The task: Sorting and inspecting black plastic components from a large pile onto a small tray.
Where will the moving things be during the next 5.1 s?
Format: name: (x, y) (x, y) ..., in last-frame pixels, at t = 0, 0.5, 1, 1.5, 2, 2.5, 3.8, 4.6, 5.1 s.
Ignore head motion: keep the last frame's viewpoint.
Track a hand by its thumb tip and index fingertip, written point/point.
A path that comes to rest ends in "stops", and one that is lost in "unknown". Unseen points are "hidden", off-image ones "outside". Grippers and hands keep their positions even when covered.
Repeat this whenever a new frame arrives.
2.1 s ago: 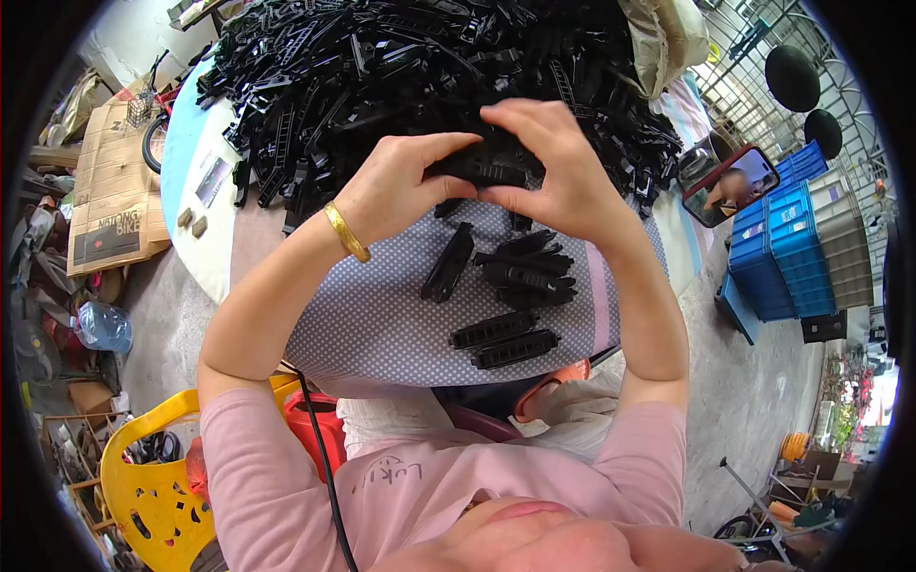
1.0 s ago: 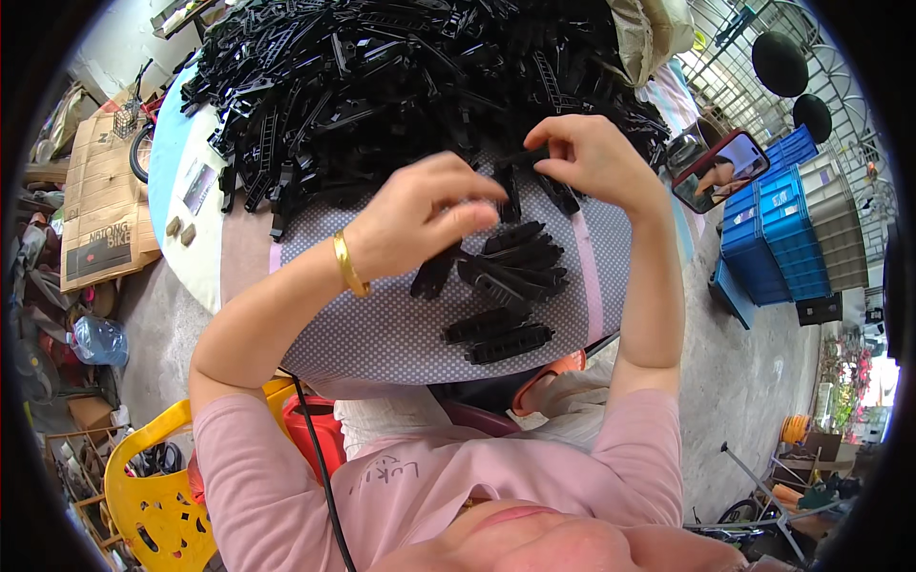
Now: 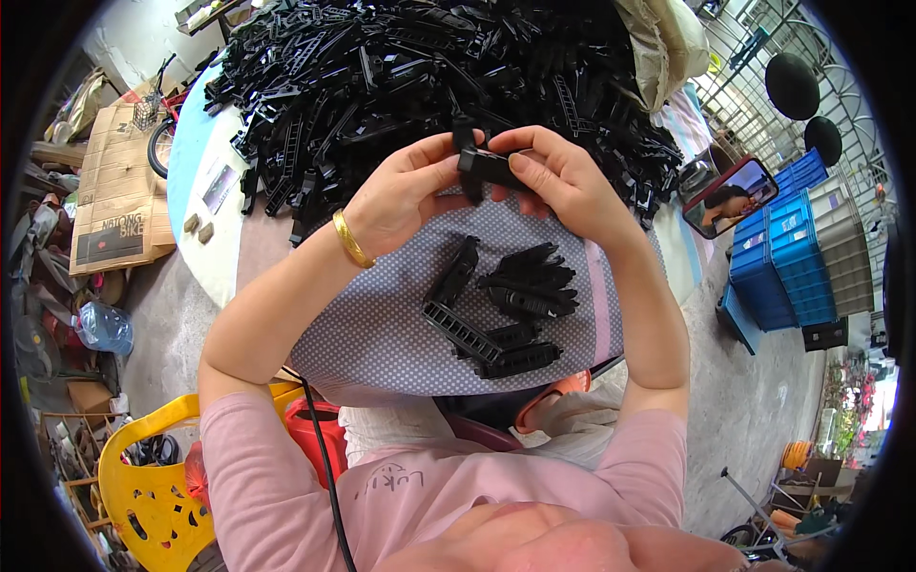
black plastic part: (468, 166) (474, 154) (496, 168) (497, 221) (512, 249) stops
black plastic cover: (497, 169) (482, 155) (496, 168) (497, 221) (510, 247) (510, 247) (510, 247) hidden hidden
black plastic part: hidden hidden hidden (532, 190) (490, 201) (484, 181) (484, 164) hidden hidden
left hand: (456, 155)/(478, 141) (468, 176)/(470, 136) (473, 183)/(477, 138) (495, 231)/(492, 208) (489, 197)/(491, 176) (451, 153)/(470, 159) (474, 180)/(473, 142) (505, 263)/(510, 246) (505, 233)/(512, 226)
right hand: (511, 157)/(488, 146) (498, 156)/(488, 136) (489, 203)/(500, 151) (551, 190)/(556, 148) (504, 212)/(494, 192) (549, 194)/(545, 158) (490, 198)/(500, 163) (600, 156)/(606, 132) (572, 117)/(584, 99)

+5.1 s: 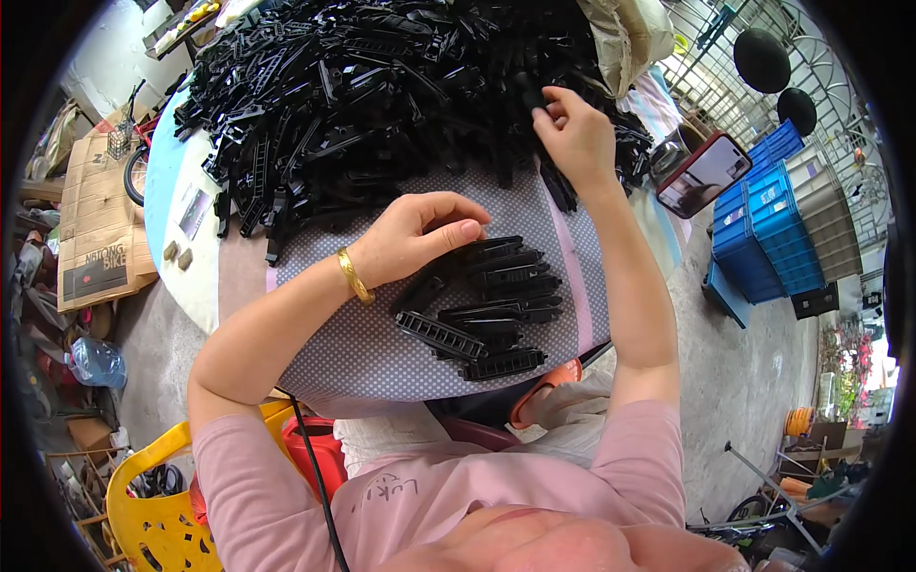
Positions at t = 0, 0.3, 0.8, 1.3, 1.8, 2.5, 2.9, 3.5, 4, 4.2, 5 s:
black plastic part: (535, 103) (449, 166) (446, 182) (450, 191) (431, 175) (442, 161) (456, 175) (454, 168) (479, 228) stops
black plastic part: hidden hidden hidden hidden hidden hidden hidden hidden hidden (579, 79) (461, 144)
left hand: (475, 232)/(483, 224) (453, 191)/(459, 155) (459, 192)/(461, 175) (467, 205)/(464, 183) (456, 198)/(442, 172) (439, 184)/(429, 141) (432, 191)/(436, 144) (438, 196)/(442, 153) (466, 232)/(473, 213) (467, 232)/(471, 220) (454, 196)/(454, 149)
right hand: (535, 109)/(546, 91) (476, 175)/(463, 162) (536, 106)/(561, 89) (532, 97)/(556, 93) (463, 163)/(465, 135) (452, 181)/(463, 152) (462, 205)/(464, 150) (468, 192)/(469, 157) (540, 107)/(564, 92) (567, 96)/(583, 78) (470, 167)/(461, 142)

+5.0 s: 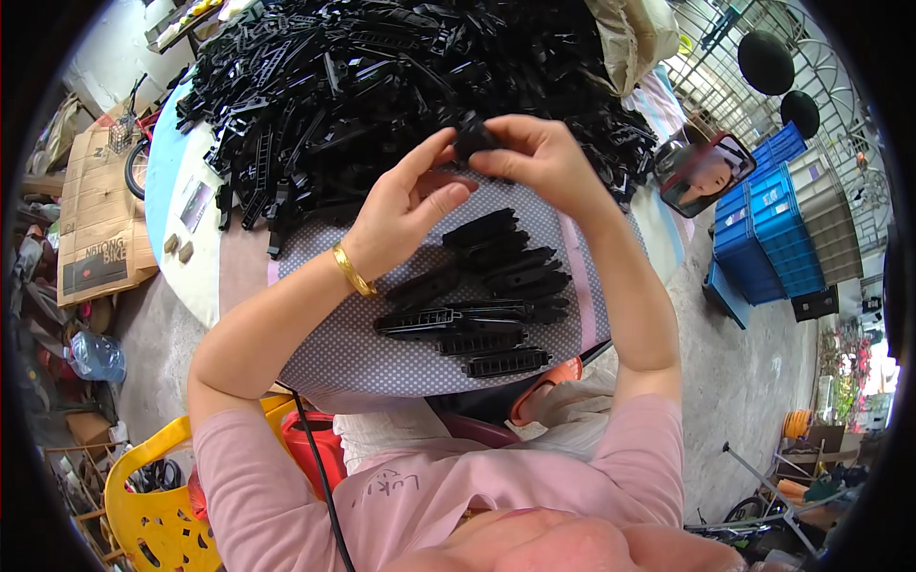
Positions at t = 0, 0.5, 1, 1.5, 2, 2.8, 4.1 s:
black plastic part: (469, 137) (433, 170) (446, 180) (462, 162) (467, 177) (487, 282) hidden
black plastic cover: hidden (509, 137) (476, 157) (473, 157) (467, 177) (487, 282) hidden
left hand: (461, 189)/(462, 142) (436, 156)/(441, 148) (424, 150)/(453, 163) (431, 155)/(456, 153) (447, 195)/(454, 154) (487, 310)/(522, 256) (442, 265)/(442, 224)
right hand: (478, 161)/(469, 136) (486, 148)/(485, 108) (479, 150)/(472, 136) (474, 164)/(472, 141) (474, 204)/(472, 151) (586, 132)/(575, 104) (468, 172)/(475, 157)

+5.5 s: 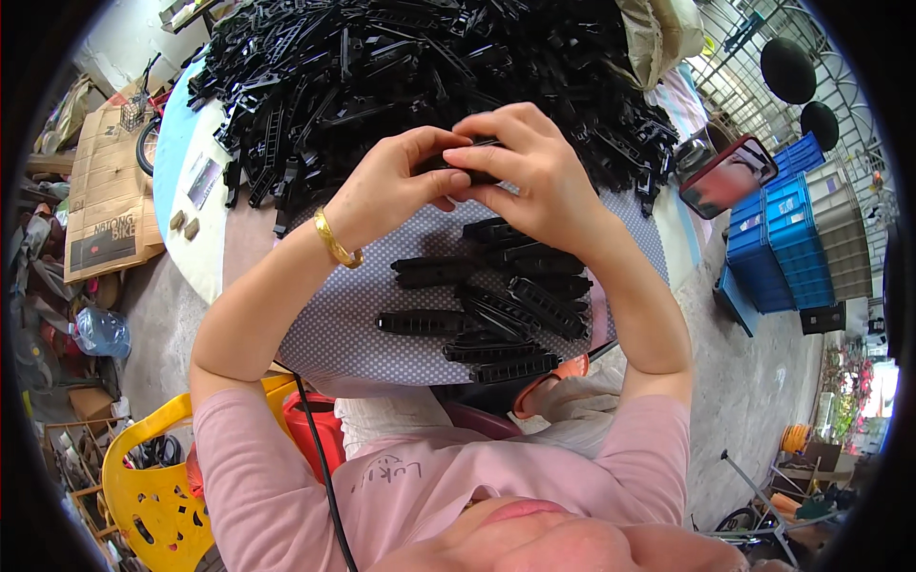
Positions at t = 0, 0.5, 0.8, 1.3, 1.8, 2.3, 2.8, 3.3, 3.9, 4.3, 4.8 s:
black plastic part: hidden hidden hidden hidden hidden (471, 137) (456, 133) (487, 153) (476, 156) (472, 150) hidden
black plastic cover: hidden hidden hidden hidden hidden (517, 156) (503, 124) (496, 156) (476, 156) (472, 150) hidden
left hand: (463, 178)/(465, 150) (461, 188)/(463, 153) (469, 193)/(469, 154) (488, 256)/(517, 219) (460, 195)/(484, 156) (465, 156)/(477, 128) (445, 134)/(463, 126) (466, 157)/(469, 150) (460, 176)/(465, 136) (472, 187)/(468, 145) (487, 232)/(503, 192)
right hand: (474, 183)/(456, 142) (486, 198)/(477, 151) (513, 141)/(505, 111) (589, 98)/(607, 88) (519, 163)/(544, 150) (490, 172)/(494, 159) (504, 142)/(490, 104) (483, 177)/(469, 140) (489, 189)/(483, 129) (503, 154)/(496, 117) (517, 148)/(502, 124)

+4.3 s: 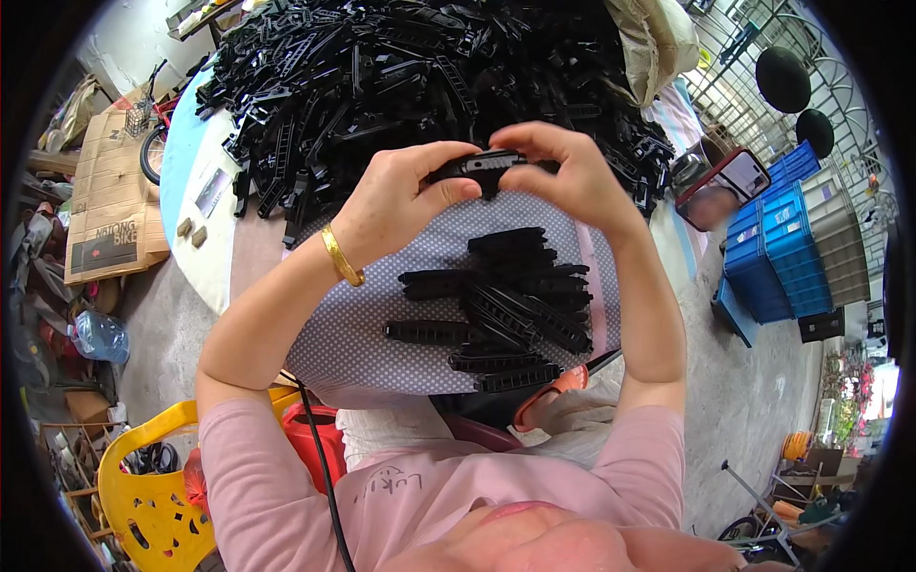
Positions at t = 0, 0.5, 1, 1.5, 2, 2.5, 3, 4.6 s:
black plastic part: hidden hidden (482, 185) (491, 177) (458, 172) (471, 159) (482, 152) (546, 289)
left hand: (479, 202)/(476, 161) (493, 245)/(509, 206) (471, 200)/(474, 166) (465, 165)/(477, 160) (454, 156)/(469, 125) (466, 185)/(462, 136) (464, 171)/(463, 122) (495, 283)/(518, 245)
right hand: (509, 170)/(503, 134) (522, 164)/(508, 141) (580, 110)/(583, 106) (601, 119)/(606, 94) (509, 178)/(498, 135) (488, 190)/(492, 152) (495, 175)/(499, 144) (634, 131)/(654, 128)

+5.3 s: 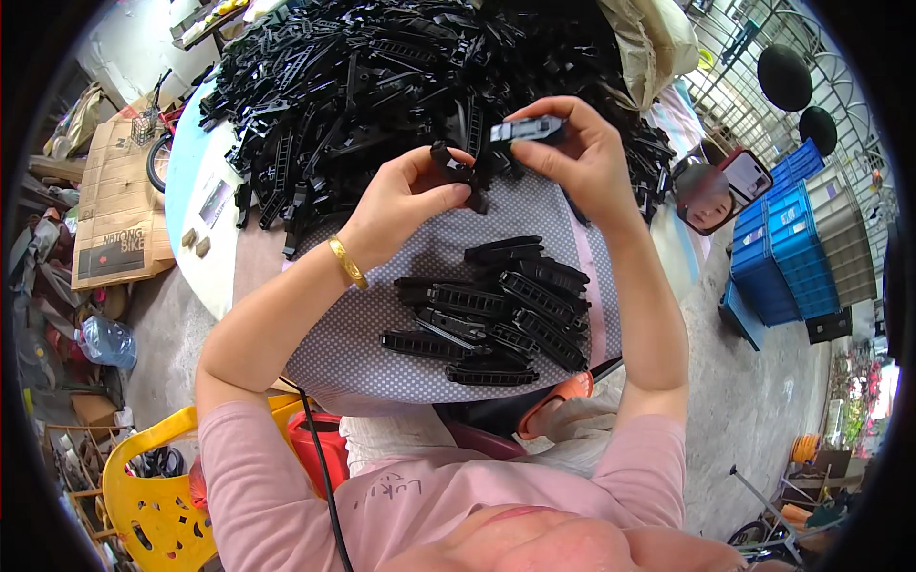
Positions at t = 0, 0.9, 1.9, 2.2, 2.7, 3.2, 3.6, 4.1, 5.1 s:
black plastic part: (458, 176) (472, 167) (515, 218) (501, 241) (503, 241) (503, 241) (503, 241) (503, 241) hidden
black plastic cover: (528, 130) (478, 164) (515, 218) (501, 241) (503, 241) (503, 241) (503, 241) (503, 241) hidden
black plastic part: hidden hidden hidden hidden (441, 172) (457, 171) (455, 161) (468, 174) (497, 232)
black plastic cover: hidden hidden hidden hidden hidden (570, 82) (471, 152) (471, 173) (497, 232)
left hand: (465, 197)/(471, 162) (456, 178)/(455, 138) (457, 200)/(494, 169) (454, 210)/(482, 194) (442, 164)/(449, 161) (442, 167)/(469, 156) (445, 173)/(452, 143) (454, 182)/(457, 152) (447, 208)/(494, 183)
right hand: (519, 148)/(522, 112) (476, 184)/(486, 140) (529, 222)/(516, 200) (516, 244)/(511, 222) (574, 101)/(580, 83) (570, 100)/(578, 79) (494, 185)/(477, 138) (494, 196)/(476, 157) (518, 248)/(507, 225)

